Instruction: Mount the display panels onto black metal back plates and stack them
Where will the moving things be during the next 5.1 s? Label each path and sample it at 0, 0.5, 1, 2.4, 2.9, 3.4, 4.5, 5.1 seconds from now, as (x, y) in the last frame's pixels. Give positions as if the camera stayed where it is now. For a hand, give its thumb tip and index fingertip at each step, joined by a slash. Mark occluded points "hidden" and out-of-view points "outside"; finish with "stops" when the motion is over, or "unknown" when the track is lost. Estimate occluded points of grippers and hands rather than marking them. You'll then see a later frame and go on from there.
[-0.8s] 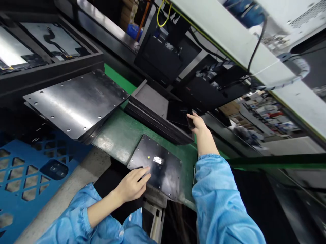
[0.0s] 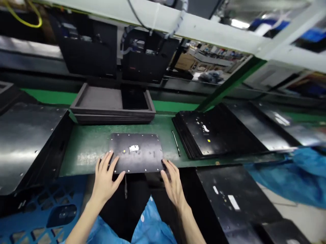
black metal back plate with torn white sticker and yellow dot: (137, 152) (136, 153) (138, 152) (132, 176) hidden hidden (205, 129) (205, 129)
plain black metal back plate: (23, 144) (23, 144) (23, 144) (23, 144) (23, 144) (23, 144) (21, 140) (35, 182)
left hand: (121, 168)/(120, 155) (132, 98)/(120, 92) (132, 102)/(123, 96) (102, 195)/(99, 189) (119, 192)/(118, 176) (113, 193)/(114, 181) (41, 166)/(18, 150) (54, 229)/(45, 216)
right hand: (163, 170)/(162, 159) (165, 161)/(162, 151) (165, 162)/(163, 151) (161, 189)/(157, 180) unknown

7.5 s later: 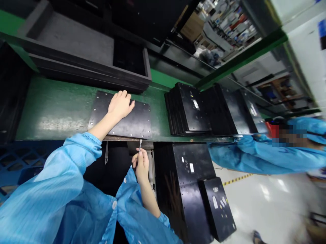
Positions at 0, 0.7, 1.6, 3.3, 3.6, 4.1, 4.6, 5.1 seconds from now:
display panel with silver back and black flex cable: hidden hidden hidden hidden (156, 64) (128, 54) (130, 52) (130, 52)
thin metal pry tool: (140, 148) (139, 145) (144, 142) hidden (184, 63) (150, 43) (149, 80) (158, 75)
left hand: (134, 101)/(129, 99) (136, 109)/(130, 100) (120, 137)/(130, 125) (123, 136)/(127, 131) (103, 134)/(102, 119) (97, 134)/(90, 117) stops
right hand: (141, 151)/(136, 150) (139, 145)/(133, 148) (145, 142)/(145, 146) unknown

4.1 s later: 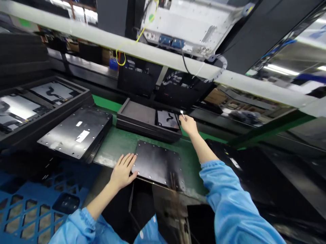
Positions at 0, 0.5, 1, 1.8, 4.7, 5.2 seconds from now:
thin metal pry tool: (183, 116) (182, 136) (190, 134) (181, 133) hidden hidden
right hand: (180, 117)/(178, 120) (182, 132)/(182, 132) (185, 133)/(187, 130) (180, 134)/(178, 128) unknown

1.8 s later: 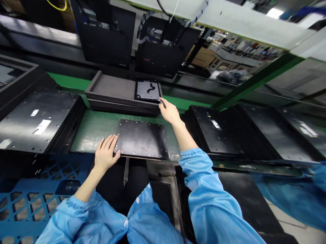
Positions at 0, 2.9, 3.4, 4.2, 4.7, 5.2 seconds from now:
plain black metal back plate: (142, 139) (142, 139) (142, 139) (140, 139) (134, 155) (167, 164)
thin metal pry tool: (162, 103) hidden hidden (175, 159) (167, 184) (202, 207)
left hand: (119, 149)/(117, 135) (119, 150)/(118, 136) (119, 150)/(118, 136) (117, 150)/(116, 140) (110, 170)/(107, 155) (139, 167)/(141, 148)

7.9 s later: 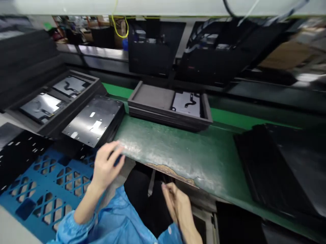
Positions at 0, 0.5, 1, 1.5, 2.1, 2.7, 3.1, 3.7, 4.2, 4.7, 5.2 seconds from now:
black metal back plate with white labels: (94, 120) (94, 125) (121, 164) (180, 161) (179, 159) (178, 159) (177, 159) (177, 160) (177, 159) (175, 159) (171, 159)
thin metal pry tool: (165, 183) (146, 185) (166, 187) (185, 189) (197, 193) (196, 192) (195, 191) (194, 191) (192, 190) (192, 189) (193, 187)
left hand: (122, 157)/(124, 147) (103, 149)/(100, 136) (116, 192)/(125, 184) (158, 178)/(166, 162) (192, 159)/(193, 142) (191, 161)/(194, 145) (191, 162)/(193, 146) (191, 163)/(193, 147) (190, 163)/(193, 146) (188, 159)/(192, 146) (186, 154)/(190, 144)
right hand: (163, 188)/(165, 195) (138, 182)/(137, 188) (134, 167)/(135, 163) (180, 186)/(171, 193) (199, 195)/(188, 193) (197, 193)/(188, 191) (197, 193)/(189, 190) (197, 192)/(188, 190) (196, 192)/(186, 189) (197, 190)/(187, 188) (199, 190)/(187, 187)

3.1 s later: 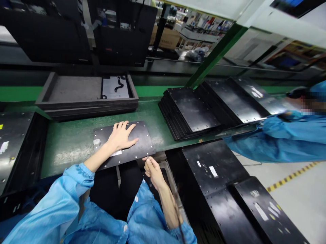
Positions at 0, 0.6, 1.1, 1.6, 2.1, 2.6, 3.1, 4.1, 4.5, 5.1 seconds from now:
black metal back plate with white labels: (124, 143) (124, 144) (123, 144) (122, 145) (119, 146) (120, 145) (121, 145) (124, 142) (124, 139) (122, 134)
display panel with silver back and glossy black front: hidden hidden hidden hidden hidden hidden hidden hidden (141, 152) (133, 147)
thin metal pry tool: (146, 159) (146, 159) (144, 159) (143, 159) (144, 157) (145, 156) (144, 157) (144, 160) (145, 158) (147, 141)
left hand: (137, 139)/(134, 125) (137, 140)/(135, 126) (136, 140)/(134, 126) (134, 138)/(134, 125) (132, 135)/(133, 125) (135, 129)/(131, 120) (135, 131)/(132, 121) (135, 162)/(137, 138) (123, 151)/(134, 144) (124, 143)/(130, 138)
right hand: (147, 159)/(143, 161) (147, 159)/(142, 161) (145, 160)/(141, 161) (145, 158)/(141, 161) (146, 157)/(141, 160) (147, 155)/(141, 159) (146, 156)/(141, 160) (145, 158)/(142, 162) (145, 159)/(144, 161) (127, 157)/(122, 150)

